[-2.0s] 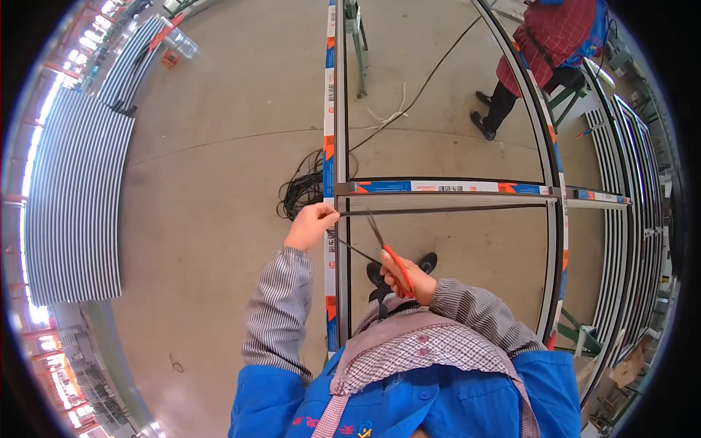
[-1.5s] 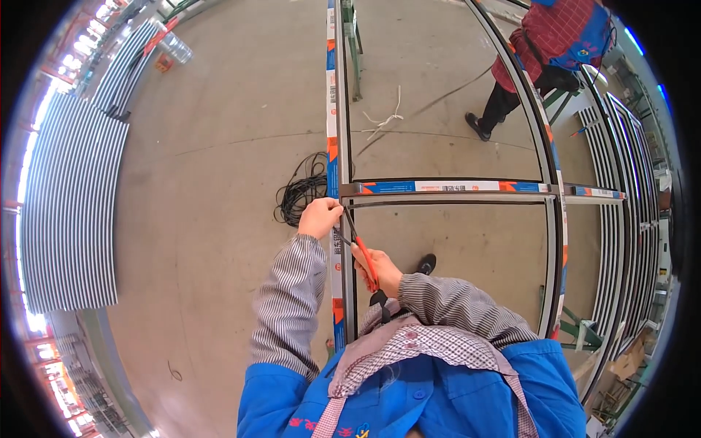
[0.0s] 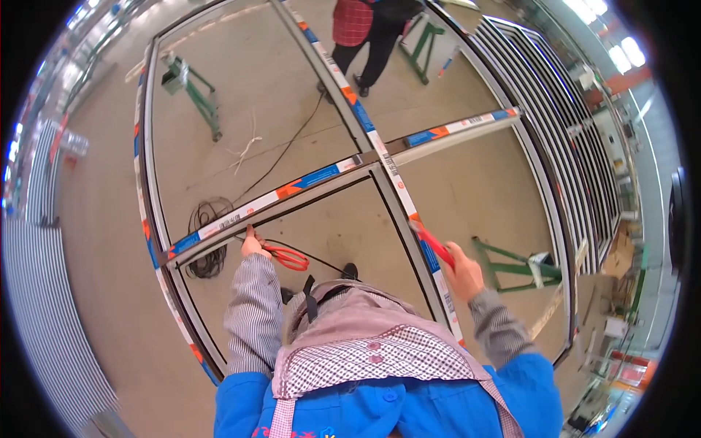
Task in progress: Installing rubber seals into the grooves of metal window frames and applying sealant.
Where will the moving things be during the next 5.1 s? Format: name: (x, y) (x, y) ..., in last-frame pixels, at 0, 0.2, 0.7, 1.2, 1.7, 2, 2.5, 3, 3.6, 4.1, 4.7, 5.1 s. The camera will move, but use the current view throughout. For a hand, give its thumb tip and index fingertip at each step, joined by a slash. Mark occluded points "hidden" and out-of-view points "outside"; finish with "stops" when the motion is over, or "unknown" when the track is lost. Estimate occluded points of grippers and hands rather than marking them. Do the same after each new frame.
red-handled scissors: (276, 253) (280, 257) (281, 258) (270, 267) (269, 277) (271, 275) (271, 276) (253, 264) (255, 260) (230, 243) (253, 257) (301, 273)
red seal roller tool: (436, 246) (370, 189) (343, 177) (308, 193) (247, 222) (196, 247) (192, 253) (297, 197) (190, 248) (188, 253) (213, 234) (342, 227)
short black rubber seal strip: (279, 214) (271, 217) (244, 227) (212, 247) (182, 275) stops
long black rubber seal strip: (312, 257) (316, 264) (311, 264) (290, 270) (273, 270) (265, 265) (264, 269) (277, 287) (284, 293) (297, 284) (313, 271) (330, 258)
left hand: (247, 224)/(253, 231) (250, 229)/(257, 234) (248, 230)/(255, 235) (238, 237)/(243, 241) (236, 254)/(239, 255) (239, 252)/(242, 253) (239, 255)/(243, 256) (216, 248)/(226, 252) (221, 241)/(226, 246) (226, 238)/(230, 241) (220, 241)/(228, 246) (310, 227)/(314, 239)
right hand: (448, 264)/(449, 248) (397, 191)/(394, 185) (360, 174)/(363, 163) (324, 187)/(330, 177) (260, 214)/(267, 205) (207, 242)/(211, 228) (202, 248)/(206, 230) (307, 194)/(318, 178) (201, 240)/(207, 226) (198, 245)/(201, 230) (229, 230)/(236, 215) (344, 253)/(341, 240)

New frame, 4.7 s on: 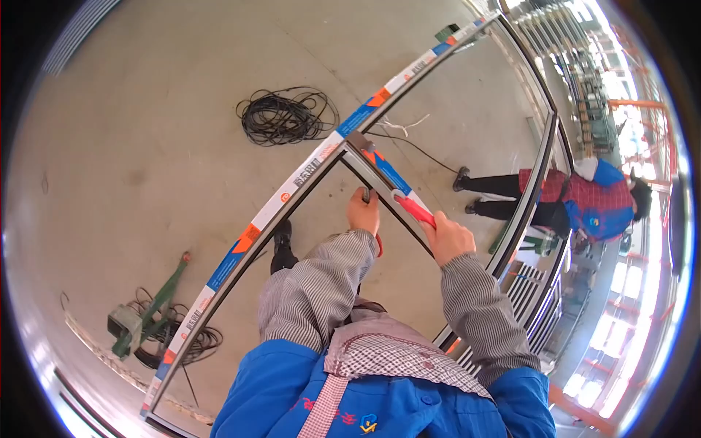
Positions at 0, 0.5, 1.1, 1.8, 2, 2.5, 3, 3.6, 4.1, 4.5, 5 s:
red-handled scissors: (377, 238) (424, 316) (422, 372) (336, 324) (332, 319) (355, 321) (350, 343) (355, 356) (355, 357) (368, 369) (387, 421)
red seal roller tool: (416, 210) (449, 313) (325, 377) (270, 321) (281, 319) (293, 309) (308, 321) (307, 308) (320, 351) (340, 357) (369, 424)
long black rubber seal strip: (412, 312) (433, 321) (335, 368) (241, 339) (258, 340) (286, 327) (302, 326) (283, 320) (323, 353) (317, 360) (346, 430)
left hand: (374, 191)/(370, 200) (457, 301)/(449, 308) (419, 388)/(409, 388) (315, 340)/(313, 332) (321, 336)/(318, 329) (335, 326)/(337, 321) (345, 345)/(346, 342) (354, 359)/(352, 355) (343, 364)/(341, 362) (365, 372)/(361, 369) (384, 422)/(385, 418)
right hand: (425, 226)/(439, 228) (433, 324)/(438, 314) (326, 370)/(316, 371) (283, 318)/(277, 316) (293, 319)/(289, 316) (302, 313)/(300, 308) (317, 320)/(316, 317) (318, 306)/(314, 304) (332, 347)/(330, 345) (349, 356)/(352, 354) (381, 422)/(386, 418)

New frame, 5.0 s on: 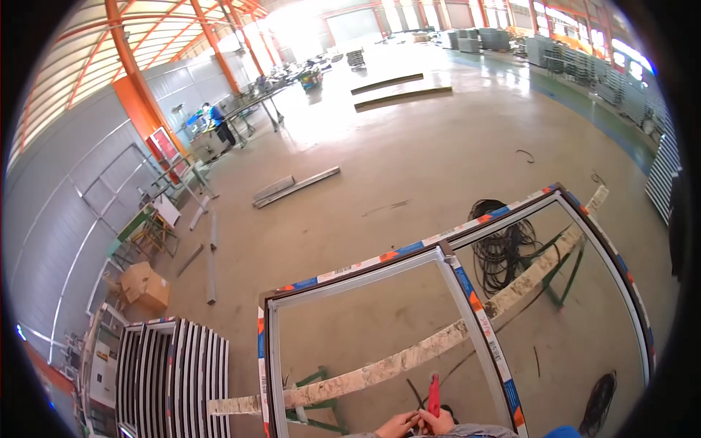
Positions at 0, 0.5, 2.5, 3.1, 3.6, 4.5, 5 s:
red-handled scissors: (412, 419) (396, 397) (463, 364) (436, 370) hidden hidden hidden
red seal roller tool: (435, 397) (476, 389) (470, 366) (471, 366) (531, 348) (512, 390) (544, 370)
long black rubber seal strip: (457, 367) (443, 365) outside outside outside (499, 315) (537, 380)
left hand: (419, 416)/(423, 421) (436, 407)/(444, 399) (458, 383)/(463, 374) (466, 377)/(469, 374) (523, 353)/(525, 349) (502, 395)/(507, 386) (535, 380)/(532, 375)
right hand: (422, 412)/(421, 420) (463, 405)/(470, 390) unknown

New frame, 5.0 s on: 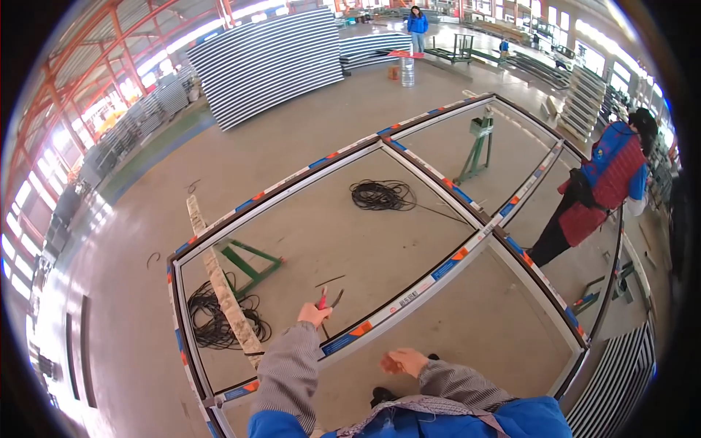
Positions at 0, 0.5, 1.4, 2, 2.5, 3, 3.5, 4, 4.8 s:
red-handled scissors: hidden hidden (338, 394) (355, 378) (365, 378) (382, 370) (394, 356) (415, 344) (404, 361)
red seal roller tool: (322, 302) (348, 344) (317, 367) (336, 350) (346, 347) (366, 342) (367, 324) (389, 312) (444, 279)
long black rubber seal strip: (332, 308) (388, 335) (420, 307) (427, 295) (430, 297) (431, 294) (424, 292) (422, 287) (424, 305)
left hand: (331, 311)/(326, 313) (357, 355)/(351, 351) (336, 365)/(321, 360) (353, 349)/(338, 342) (363, 346)/(346, 340) (381, 338)/(375, 338) (377, 318)/(375, 317) (382, 294)/(387, 289) (399, 323)/(394, 315)
right hand: (390, 352)/(383, 356) (445, 279)/(436, 279) (470, 255)/(467, 262) (470, 254)/(463, 258) (468, 257)/(467, 265) (472, 252)/(468, 258) (464, 259)/(458, 262) (455, 276)/(455, 278) (455, 296)/(451, 293)

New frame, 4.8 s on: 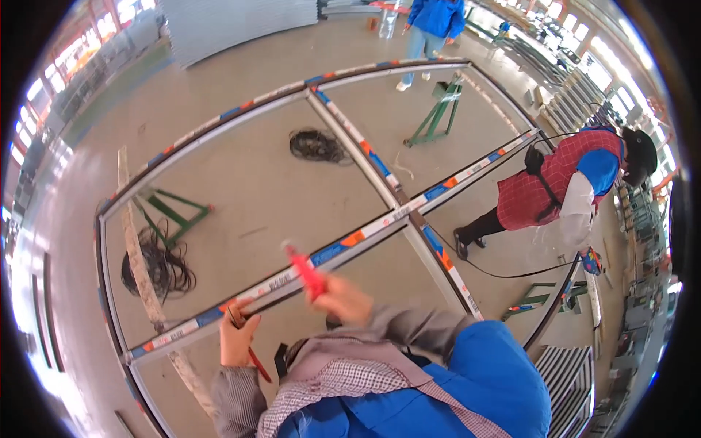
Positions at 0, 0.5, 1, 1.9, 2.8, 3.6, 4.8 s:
red-handled scissors: (253, 356) (220, 362) (218, 358) (184, 366) (109, 353) (116, 381) (172, 392)
red seal roller tool: (308, 275) (408, 219) (398, 227) (331, 265) (250, 311) (157, 349) (342, 290)
long black rubber seal strip: (287, 298) (316, 283) (319, 281) (282, 287) (204, 331) (184, 335) (268, 313)
left hand: (252, 314)/(250, 302) (228, 331)/(223, 328) (228, 322)/(224, 319) (192, 336)/(191, 333) (109, 349)/(108, 348) (118, 359)/(117, 356) (158, 366)/(160, 360)
right hand: (317, 298)/(314, 293) (409, 220)/(410, 213) (398, 226)/(403, 222) (313, 264)/(322, 262) (241, 318)/(242, 309) (157, 353)/(158, 346) (321, 290)/(322, 296)

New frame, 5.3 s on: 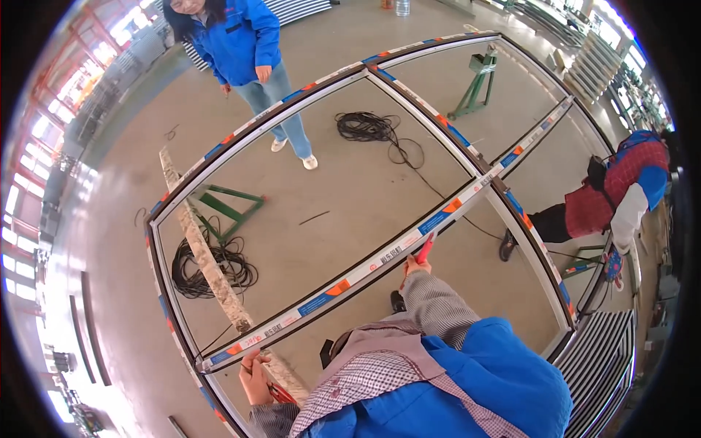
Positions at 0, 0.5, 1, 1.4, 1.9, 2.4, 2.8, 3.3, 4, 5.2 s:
red-handled scissors: (276, 391) (296, 384) (314, 386) (333, 375) (242, 376) (216, 373) (202, 352) (237, 377) (241, 375) (246, 342)
red seal roller tool: (424, 252) (461, 217) (464, 209) (403, 236) (402, 243) (417, 229) (417, 229) (417, 229) (417, 229) hidden
long black rubber seal strip: (342, 301) (342, 301) (342, 301) (342, 301) (342, 301) (342, 301) (208, 329) (256, 352) (274, 341) (278, 313)
left hand: (254, 360)/(258, 353) (277, 350)/(281, 343) (296, 353)/(299, 345) (315, 341)/(318, 332) (243, 370)/(241, 371) (215, 336)/(216, 338) (204, 351)/(204, 354) (237, 372)/(238, 370) (244, 368)/(244, 365) (220, 326)/(220, 322)
right hand: (408, 254)/(410, 256) (445, 220)/(446, 224) (455, 212)/(462, 213) (414, 238)/(409, 226) (406, 239)/(397, 218) (361, 275)/(356, 263) (271, 303)/(274, 296) (226, 348)/(229, 336) (231, 315)/(233, 321) (237, 280)/(257, 283)

